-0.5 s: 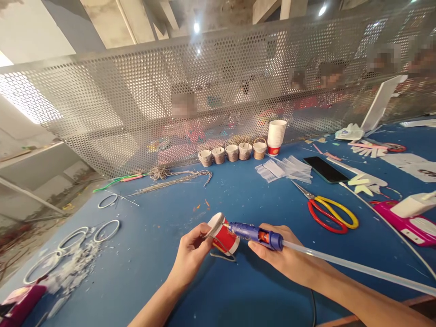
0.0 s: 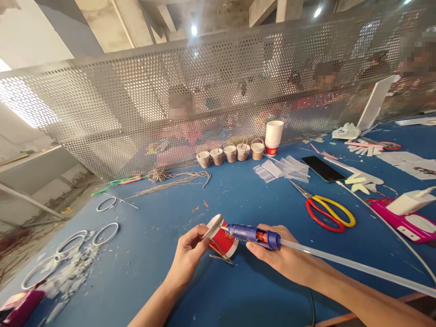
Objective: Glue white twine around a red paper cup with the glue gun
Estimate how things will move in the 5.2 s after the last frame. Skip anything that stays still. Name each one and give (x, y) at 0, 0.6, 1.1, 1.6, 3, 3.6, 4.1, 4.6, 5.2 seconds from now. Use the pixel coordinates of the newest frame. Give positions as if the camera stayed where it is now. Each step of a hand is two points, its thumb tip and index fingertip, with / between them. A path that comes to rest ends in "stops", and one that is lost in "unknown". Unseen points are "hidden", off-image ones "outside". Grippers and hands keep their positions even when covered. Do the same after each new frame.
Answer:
red paper cup: (222, 238) (222, 238) (221, 233) (215, 229) (221, 244) (222, 248) (223, 251) stops
blue hot glue gun: (255, 236) (253, 239) (258, 227) (262, 203) (266, 207) stops
white twine: (213, 231) (214, 231) (212, 227) (206, 226) (218, 237) (217, 238) stops
left hand: (212, 235)/(212, 246) (212, 235)/(212, 245) (211, 232)/(211, 241) (206, 233)/(208, 239) (216, 243)/(219, 246) (215, 244)/(214, 252) (213, 244)/(216, 249) (213, 245)/(212, 253) (211, 245)/(210, 258)
right hand: (250, 241)/(265, 254) (248, 242)/(257, 254) (250, 234)/(259, 248) (258, 208)/(263, 206) (229, 237)/(230, 245) (228, 236)/(229, 244) (227, 235)/(229, 244) (228, 236)/(230, 245) (227, 238)/(220, 232)

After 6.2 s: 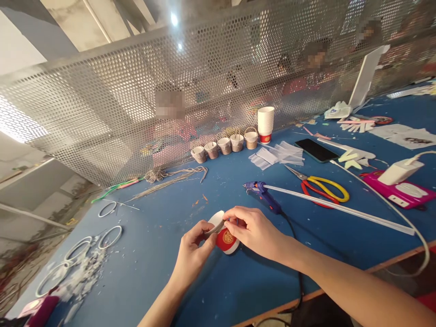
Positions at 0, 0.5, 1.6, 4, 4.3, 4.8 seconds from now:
red paper cup: (225, 235) (219, 221) (223, 237) (197, 212) (210, 216) (216, 211)
blue hot glue gun: (262, 193) (262, 193) (262, 193) (262, 193) (261, 190) (252, 188)
white twine: (218, 228) (213, 220) (219, 227) (191, 207) (203, 210) (210, 207)
left hand: (217, 232)/(216, 241) (213, 226)/(214, 230) (213, 234)/(212, 242) (189, 217)/(189, 219) (204, 218)/(203, 225) (212, 210)/(211, 220)
right hand: (228, 222)/(223, 224) (228, 238)/(225, 244) (236, 217)/(230, 222) (248, 319)/(248, 296) (275, 203)/(283, 199) (253, 195)/(248, 195)

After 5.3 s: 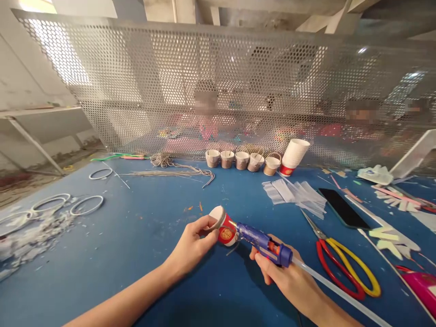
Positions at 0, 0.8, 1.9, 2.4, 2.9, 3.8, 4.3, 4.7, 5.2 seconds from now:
red paper cup: (224, 228) (223, 233) (224, 243) (224, 244) (224, 245) (227, 243) (223, 246) (224, 239) (217, 230)
blue hot glue gun: (264, 244) (260, 263) (265, 263) (269, 251) (266, 258) (261, 270) (270, 243) (273, 223) (269, 229)
white twine: (220, 222) (220, 229) (220, 231) (219, 231) (218, 230) (222, 231) (218, 232) (216, 226) (209, 220)
left hand: (221, 232)/(221, 236) (218, 238)/(219, 246) (220, 238)/(215, 248) (216, 238)/(211, 246) (215, 239)/(210, 248) (221, 241)/(216, 249) (212, 240)/(206, 248) (212, 236)/(208, 244) (208, 226)/(210, 236)
right hand: (256, 250)/(255, 259) (250, 261)/(258, 277) (253, 262)/(261, 277) (260, 253)/(264, 264) unknown

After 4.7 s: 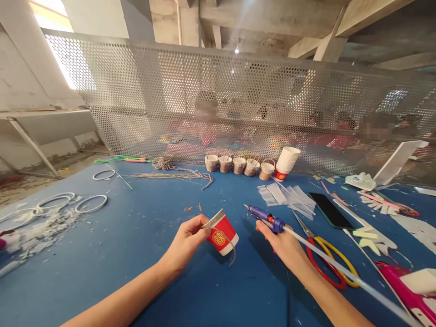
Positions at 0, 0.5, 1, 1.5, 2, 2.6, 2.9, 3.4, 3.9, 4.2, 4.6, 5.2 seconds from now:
red paper cup: (222, 233) (216, 225) (234, 249) (241, 268) (241, 272) (241, 264) (239, 256) (241, 269) (239, 268) (239, 268) (239, 261) (238, 258)
white twine: (215, 222) (209, 216) (228, 237) (237, 253) (237, 254) (236, 246) (237, 248) (238, 254) (236, 254) (236, 256) (234, 248) (235, 251)
left hand: (211, 230)/(208, 237) (208, 221)/(209, 231) (228, 245)/(230, 254) (240, 260)/(241, 267) (240, 261)/(237, 270) (236, 253)/(237, 263) (240, 257)/(242, 265) (238, 266)/(235, 275) (235, 262)/(235, 271) (233, 265)/(230, 275) (234, 257)/(232, 266) (237, 262)/(236, 270)
right hand: (258, 221)/(260, 234) (268, 239)/(289, 255) (250, 254)/(242, 248) (253, 250)/(250, 262) (254, 250)/(252, 262) (254, 251)/(249, 251) (252, 249)/(248, 258) (254, 251)/(252, 262) (253, 252)/(250, 264) (253, 250)/(251, 263) (255, 246)/(251, 253) (251, 250)/(247, 260)

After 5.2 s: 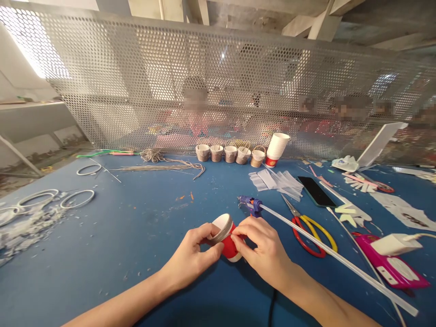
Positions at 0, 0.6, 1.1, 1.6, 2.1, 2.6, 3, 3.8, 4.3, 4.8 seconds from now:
red paper cup: (227, 239) (221, 224) (212, 213) (216, 215) (203, 203) (210, 213) (211, 215) (211, 217) (211, 221) (212, 225)
blue hot glue gun: (253, 206) (253, 206) (253, 206) (253, 206) (254, 209) (253, 202) (242, 232) (239, 243) (242, 240) (246, 233)
white twine: (224, 233) (216, 217) (204, 208) (208, 210) (193, 197) (202, 209) (207, 214) (208, 217) stops
left hand: (225, 243)/(225, 250) (215, 227)/(213, 238) (208, 218)/(209, 225) (210, 221)/(211, 227) (196, 206)/(196, 210) (203, 220)/(203, 225) (204, 226)/(205, 230) (203, 227)/(204, 234) (206, 227)/(206, 235) (208, 227)/(206, 235)
right hand: (239, 232)/(235, 241) (234, 253)/(232, 262) (241, 231)/(238, 234) (230, 250)/(231, 252) (255, 217)/(265, 221) (246, 210)/(244, 217) (235, 238)/(236, 245) (234, 247)/(238, 250) (236, 246)/(239, 250) (239, 239)/(242, 245)

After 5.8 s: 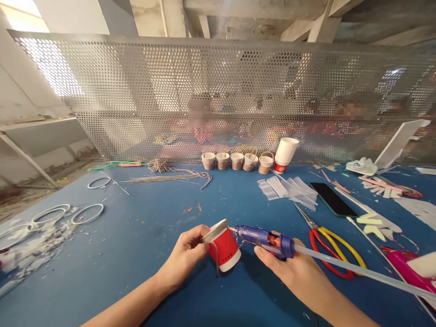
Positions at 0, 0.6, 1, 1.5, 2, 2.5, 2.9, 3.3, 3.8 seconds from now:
red paper cup: (223, 246) (222, 247) (223, 248) (219, 244) (220, 233) (223, 236) (224, 244) (229, 256) (230, 260)
blue hot glue gun: (266, 241) (266, 238) (264, 249) (268, 221) (263, 219) (266, 221) stops
white twine: (216, 233) (215, 233) (216, 233) (212, 229) (212, 224) (218, 229) (222, 239) (225, 245) (224, 243)
left hand: (212, 243)/(209, 251) (210, 244)/(207, 251) (211, 246)/(209, 252) (205, 244)/(203, 248) (212, 235)/(211, 244) (218, 240)/(218, 245) (224, 250)/(224, 259) (225, 255)/(225, 265) (222, 251)/(219, 261)
right hand: (260, 247)/(260, 250) (260, 243)/(260, 253) (257, 255)/(258, 252) (260, 225)/(268, 246) (261, 223)/(264, 224) (239, 261)/(239, 265) (234, 245)/(234, 259) (240, 244)/(239, 258) (240, 240)/(240, 251)

